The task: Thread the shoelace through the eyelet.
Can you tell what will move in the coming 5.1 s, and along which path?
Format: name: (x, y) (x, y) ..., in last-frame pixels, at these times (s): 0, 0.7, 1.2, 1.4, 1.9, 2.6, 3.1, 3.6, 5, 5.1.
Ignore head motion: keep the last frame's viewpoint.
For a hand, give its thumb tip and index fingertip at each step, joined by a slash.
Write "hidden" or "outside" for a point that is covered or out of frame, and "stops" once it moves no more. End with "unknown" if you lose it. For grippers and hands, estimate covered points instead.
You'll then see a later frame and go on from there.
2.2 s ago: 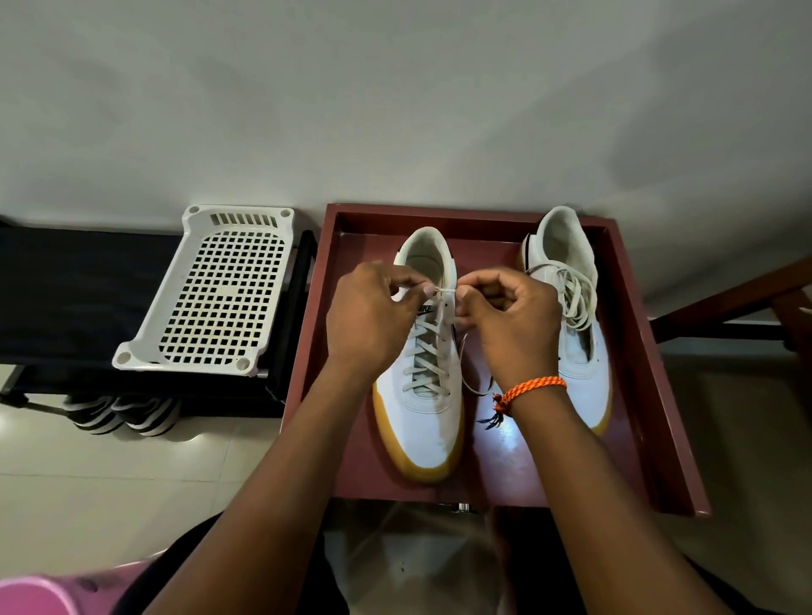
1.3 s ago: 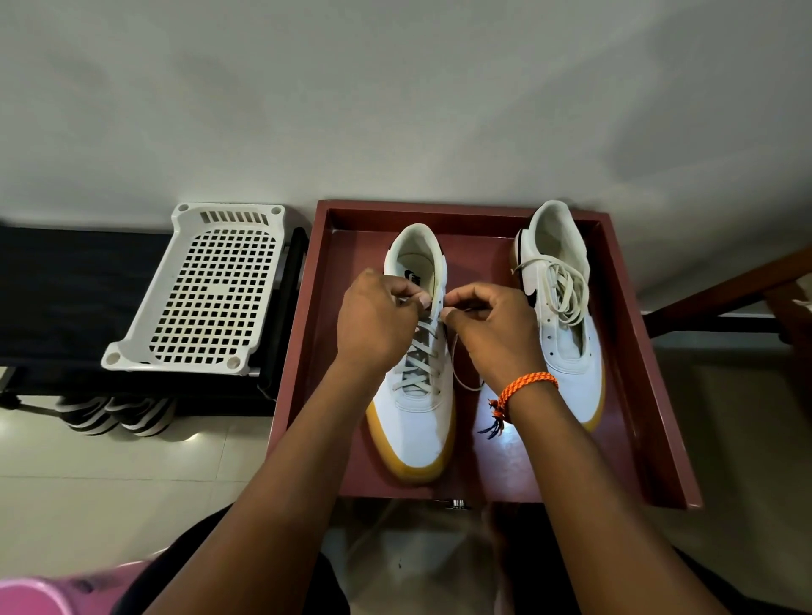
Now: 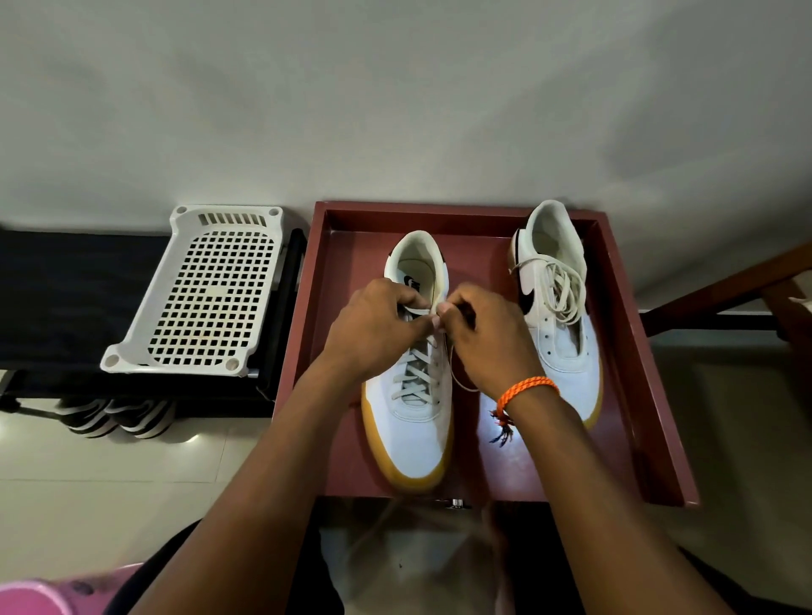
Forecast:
white shoelace: (422, 349) (438, 336) (428, 346) (430, 338) (455, 322) (435, 343) (417, 342) (405, 325) (417, 347) (418, 349)
left hand: (440, 315)/(432, 311) (445, 318)/(431, 321) (443, 325)/(429, 313) (447, 322)/(428, 307) (451, 329)/(430, 313) (447, 311)/(443, 309) (418, 274)/(425, 274) (382, 249)/(394, 261) (356, 289)/(367, 305) (359, 296)/(373, 311)
right hand: (442, 301)/(445, 324) (530, 260)/(538, 274) (450, 298)/(446, 320) (464, 270)/(467, 284) (599, 222)/(592, 245) (493, 286)/(474, 282) (432, 297)/(419, 297) (453, 304)/(433, 299) (436, 290)/(434, 292) (431, 299)/(434, 304)

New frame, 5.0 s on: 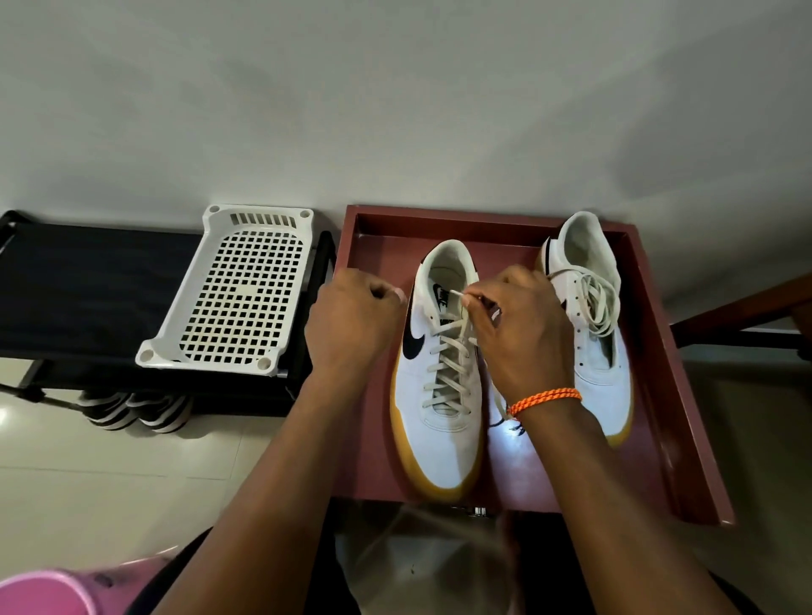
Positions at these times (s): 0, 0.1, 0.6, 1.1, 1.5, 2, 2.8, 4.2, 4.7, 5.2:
white shoelace: (450, 353) (451, 354) (448, 357) (446, 358) (448, 356) (450, 344) (444, 349) (447, 355) (445, 356) (464, 380)
left hand: (390, 292)/(400, 309) (392, 299)/(406, 315) (412, 305)/(423, 316) (420, 304)/(425, 318) (415, 306)/(421, 323) (399, 253)/(412, 257) (417, 276)/(428, 296) (416, 297)/(418, 333) (404, 298)/(406, 335) (422, 268)/(447, 303)
right hand: (471, 296)/(468, 298) (466, 305)/(468, 310) (444, 321)/(436, 318) (448, 321)/(443, 320) (450, 318)/(448, 313) (456, 319)/(452, 313) (454, 322)/(452, 315) (469, 295)/(481, 327) (480, 310)/(480, 339) (526, 289)/(510, 322)

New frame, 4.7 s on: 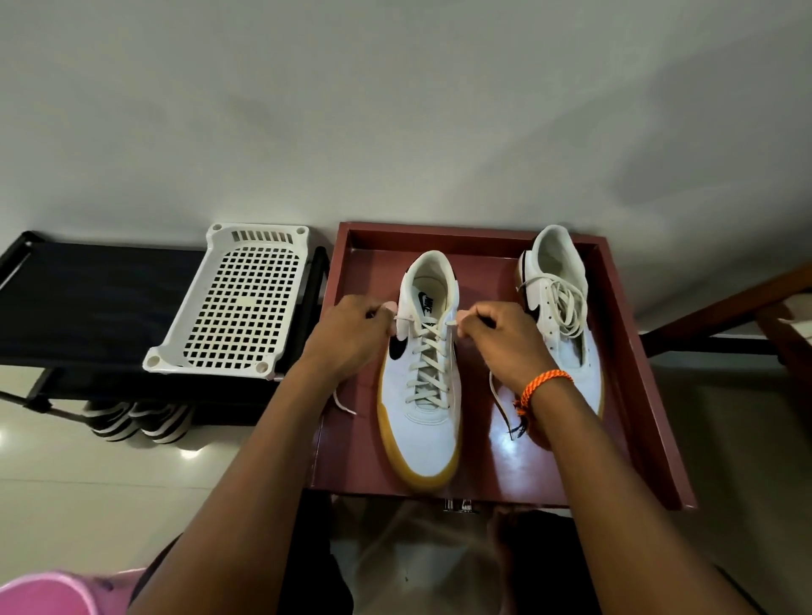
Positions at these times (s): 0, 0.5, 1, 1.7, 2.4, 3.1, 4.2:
white shoelace: (429, 356) (434, 367) (475, 445) (497, 457) (436, 383) (429, 356) (435, 353)
left hand: (390, 303)/(392, 337) (397, 271)/(418, 300) (473, 140)/(523, 179) outside (377, 218)/(383, 176) (421, 310)/(406, 323) (404, 300)/(412, 326)
right hand: (460, 314)/(460, 340) (486, 288)/(471, 314) (597, 153)/(546, 202) (630, 23)/outside (527, 239)/(534, 223) (458, 313)/(461, 347) (471, 312)/(460, 340)

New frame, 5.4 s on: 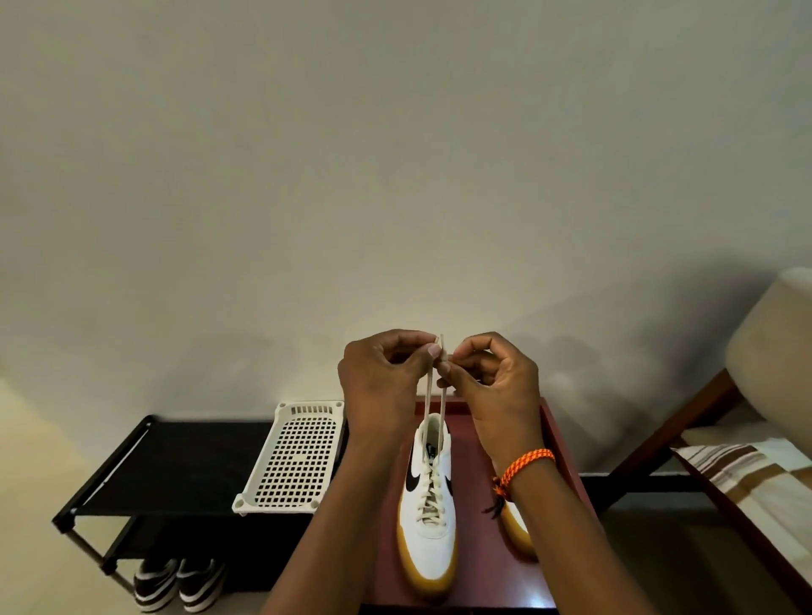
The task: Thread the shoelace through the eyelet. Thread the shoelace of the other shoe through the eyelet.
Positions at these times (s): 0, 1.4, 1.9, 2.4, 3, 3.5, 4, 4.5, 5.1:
white sneaker with gum sole: (428, 503) (428, 503) (428, 503) (428, 503) (399, 478) (391, 474) (399, 474) stops
white sneaker with gum sole: (519, 488) (519, 488) (519, 488) (519, 488) (519, 488) (519, 488) (519, 488) (505, 470) (481, 469)
white shoelace: (433, 450) (427, 444) (430, 455) (413, 433) stops
left hand: (435, 345)/(434, 337) (427, 421)/(431, 414) (441, 415)/(437, 419) (411, 418)/(419, 433) (400, 414)/(401, 428) (406, 414)/(398, 411) (481, 442)/(485, 435) (495, 449)/(488, 430) (407, 428)/(403, 423)
right hand: (440, 365)/(459, 359) (449, 418)/(456, 414) (444, 435)/(446, 431) (460, 436)/(456, 431) (412, 466)/(410, 438) (427, 458)/(422, 440) (522, 429)/(518, 417) (507, 440)/(511, 418) (439, 438)/(435, 429)

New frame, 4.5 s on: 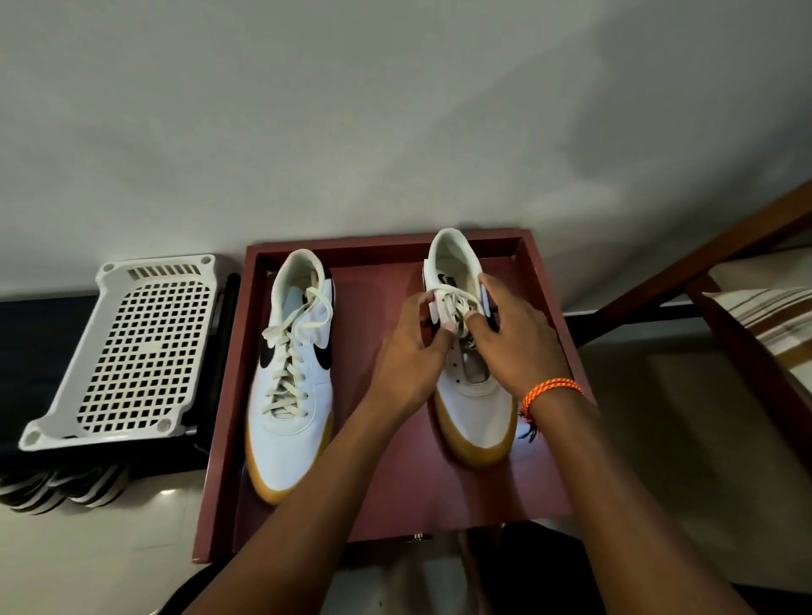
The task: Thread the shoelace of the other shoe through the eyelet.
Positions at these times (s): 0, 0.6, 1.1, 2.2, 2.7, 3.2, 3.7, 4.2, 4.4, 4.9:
white sneaker with gum sole: (466, 347) (428, 354) (428, 354) (428, 354) (428, 354) (428, 354) (423, 357) (429, 359) stops
white shoelace: (293, 351) (293, 351) (256, 329) (254, 349) (278, 353) (283, 370) stops
white shoelace: (457, 311) (457, 311) (457, 311) (457, 311) (457, 311) (376, 311) (410, 323) (511, 315) (515, 330) (487, 334)
left hand: (452, 323)/(441, 293) (299, 302)/(293, 293) (264, 306)/(280, 305) (279, 293)/(282, 289) (290, 306)/(304, 305) (294, 289)/(304, 278) (377, 321)/(395, 281) (397, 289)/(406, 304) (389, 296)/(401, 307) (421, 313)/(442, 315)
right hand: (471, 309)/(479, 270) (354, 317)/(348, 300) (300, 352)/(288, 308) (302, 350)/(297, 300) (320, 348)/(315, 296) (388, 315)/(367, 298) (409, 317)/(414, 320) (553, 275)/(540, 269) (521, 302)/(498, 293) (510, 295)/(485, 290)

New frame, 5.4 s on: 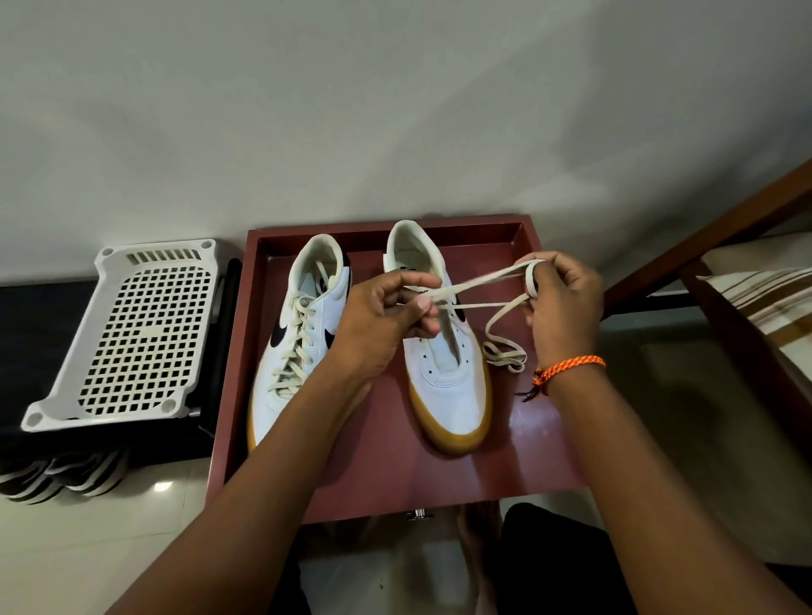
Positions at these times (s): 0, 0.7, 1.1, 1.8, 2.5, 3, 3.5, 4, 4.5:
white sneaker with gum sole: (439, 339) (439, 339) (439, 339) (439, 339) (439, 339) (435, 351) stops
white shoelace: (499, 311) (498, 312) (502, 308) (496, 306) (494, 309) (498, 327) stops
left hand: (423, 300)/(433, 284) (427, 291)/(442, 289) (402, 271)/(430, 266) (423, 362)/(405, 365) (417, 377)/(408, 332) (418, 393)/(403, 355) (418, 398)/(393, 370) (425, 399)/(404, 396) (407, 369)/(409, 377)
right hand: (542, 268)/(516, 267) (534, 270)/(513, 275) (536, 277)/(535, 255) (442, 354)/(431, 350) (453, 361)/(447, 367) (439, 381)/(437, 402) (432, 383)/(427, 383) (427, 410)/(426, 380) (416, 411)/(419, 369)

